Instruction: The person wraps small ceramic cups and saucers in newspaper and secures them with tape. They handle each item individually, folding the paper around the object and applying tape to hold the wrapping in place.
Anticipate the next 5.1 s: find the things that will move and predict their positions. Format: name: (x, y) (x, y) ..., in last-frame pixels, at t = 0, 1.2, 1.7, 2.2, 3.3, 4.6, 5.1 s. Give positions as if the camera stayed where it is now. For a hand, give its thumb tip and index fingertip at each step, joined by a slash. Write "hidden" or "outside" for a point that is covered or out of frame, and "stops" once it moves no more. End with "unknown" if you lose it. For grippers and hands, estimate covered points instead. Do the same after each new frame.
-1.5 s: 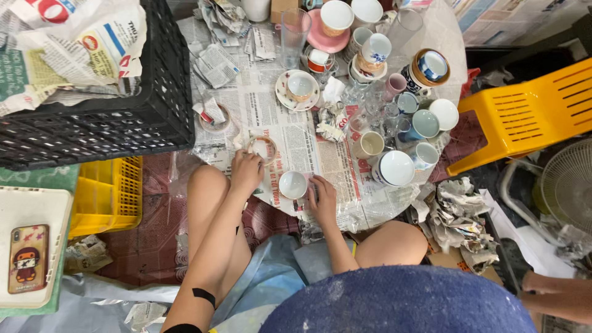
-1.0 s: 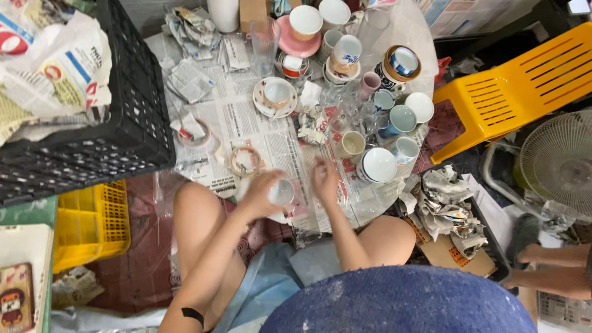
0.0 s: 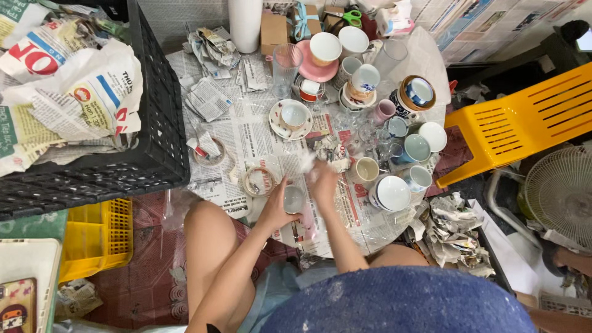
small ceramic cup with orange outside: (293, 199) (296, 212) (301, 213) (303, 206) (115, 267) (115, 267) hidden
crumpled white tissue: (304, 164) (337, 205) (327, 122) (327, 182) stops
crumpled newspaper sheet: hidden hidden hidden hidden hidden (317, 211) (306, 221)
left hand: (302, 219)/(284, 174) (300, 231)/(294, 195) (306, 231)/(298, 193) (305, 226)/(299, 187) (288, 214)/(287, 207) (316, 237)/(302, 200) (268, 205)/(267, 203)
right hand: (308, 172)/(313, 165) (328, 206)/(325, 202) (317, 138)/(324, 128) (350, 219)/(350, 204) (333, 259)/(338, 257) (318, 227)/(326, 216) (352, 233)/(358, 225)

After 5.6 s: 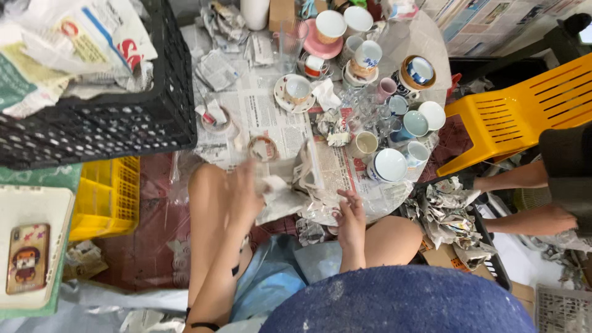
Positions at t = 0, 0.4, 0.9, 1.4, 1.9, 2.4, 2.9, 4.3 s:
small ceramic cup with orange outside: hidden hidden hidden hidden hidden (287, 180) (336, 193) (302, 194)
crumpled newspaper sheet: (296, 191) (287, 189) (286, 191) (288, 198) (258, 163) (229, 168) (254, 168) (290, 179)
left hand: (268, 193)/(258, 163) (283, 203)/(284, 179) (275, 201)/(275, 190) (207, 197)/(201, 185) (262, 203)/(248, 175) (255, 194)/(256, 178) (304, 201)/(297, 184) (295, 199)/(289, 182)
right hand: (344, 203)/(347, 194) (314, 210)/(308, 202) (303, 206)/(304, 203) (334, 200)/(329, 194) (297, 202)/(289, 193) (284, 195)/(288, 181) (330, 202)/(341, 191) (308, 193)/(314, 198)

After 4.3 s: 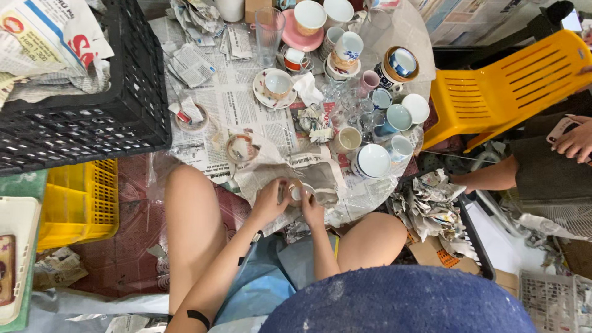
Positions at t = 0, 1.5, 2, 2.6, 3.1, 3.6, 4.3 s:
small ceramic cup with orange outside: (297, 191) (279, 176) hidden hidden hidden hidden hidden
crumpled newspaper sheet: (285, 176) (290, 151) (287, 147) (284, 148) (282, 145) (287, 148) (285, 149)
left hand: (289, 196)/(284, 179) (271, 200)/(275, 191) (282, 193)/(285, 178) (290, 202)/(288, 175) (283, 198)/(277, 183) (276, 180)/(270, 171) (278, 197)/(278, 175)
right hand: (303, 191)/(308, 196) (288, 215)/(291, 209) (293, 173)/(299, 171) (302, 197)/(316, 174) (271, 170)/(274, 165) (282, 175)/(281, 156) (279, 182)/(280, 169)

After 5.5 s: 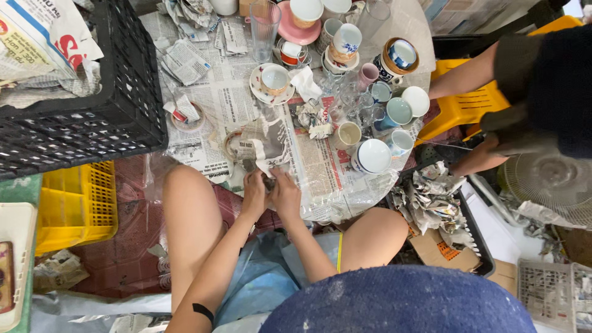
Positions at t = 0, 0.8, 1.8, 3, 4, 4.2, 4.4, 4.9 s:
crumpled newspaper sheet: (267, 151) (265, 146) (258, 147) (254, 147) (262, 169) (259, 170) (257, 176) (264, 177)
left hand: (274, 187)/(264, 168) (279, 189)/(269, 167) (271, 190)/(261, 168) (259, 175)/(259, 164) (269, 186)/(266, 181) (273, 191)/(272, 182) (270, 184)/(269, 177) (260, 178)/(245, 155)
right hand: (278, 180)/(273, 169) (288, 184)/(295, 176) (273, 191)/(279, 172) (270, 190)/(270, 174) (274, 169)/(288, 149) (267, 162)/(270, 146) (278, 181)/(272, 169) (281, 194)/(270, 178)

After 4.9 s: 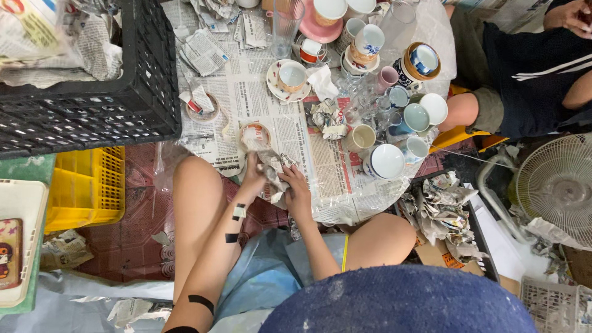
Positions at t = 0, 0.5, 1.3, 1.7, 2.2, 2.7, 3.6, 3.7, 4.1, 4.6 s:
crumpled newspaper sheet: (274, 172) (290, 174) (272, 178) (275, 172) (287, 180) (298, 176) (293, 179) (293, 180) (291, 182) (292, 186)
left hand: (269, 173)/(256, 150) (289, 186)/(286, 171) (284, 187)/(272, 172) (295, 188)/(270, 158) (297, 189)/(287, 162) (295, 185)/(284, 164) (290, 196)/(291, 166) (291, 196)/(290, 166) (283, 190)/(292, 165) (294, 197)/(288, 164)
right hand: (290, 191)/(280, 174) (293, 186)/(298, 172) (276, 157)/(272, 156) (280, 157)/(279, 151) (290, 156)/(293, 146) (293, 182)/(314, 169) (314, 155)/(302, 157) (312, 153)/(303, 153) (282, 193)/(288, 189) (294, 196)/(299, 186)

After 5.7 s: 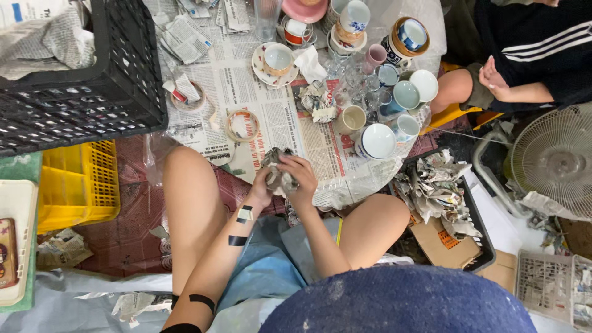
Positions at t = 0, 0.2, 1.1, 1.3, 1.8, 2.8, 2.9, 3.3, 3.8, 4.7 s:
roll of beige masking tape: (242, 125) (242, 125) (242, 125) (242, 125) (242, 125) (241, 131) (243, 130) (233, 132) (232, 129) (221, 132)
left hand: (270, 167)/(277, 161) (254, 164)/(274, 158) (267, 171)/(279, 173) (276, 173)/(270, 167) (274, 180)/(278, 170) (238, 146)/(240, 140) (239, 145)/(240, 139) (243, 148)/(241, 141) (242, 138)/(237, 133) (238, 142)/(239, 129)
right hand: (280, 175)/(279, 164) (276, 180)/(269, 166) (279, 182)/(298, 171) (282, 178)/(294, 165) (283, 172)/(292, 159) (258, 134)/(259, 128) (257, 134)/(259, 128) (249, 138)/(251, 125) (253, 141)/(253, 138) (261, 136)/(271, 127)

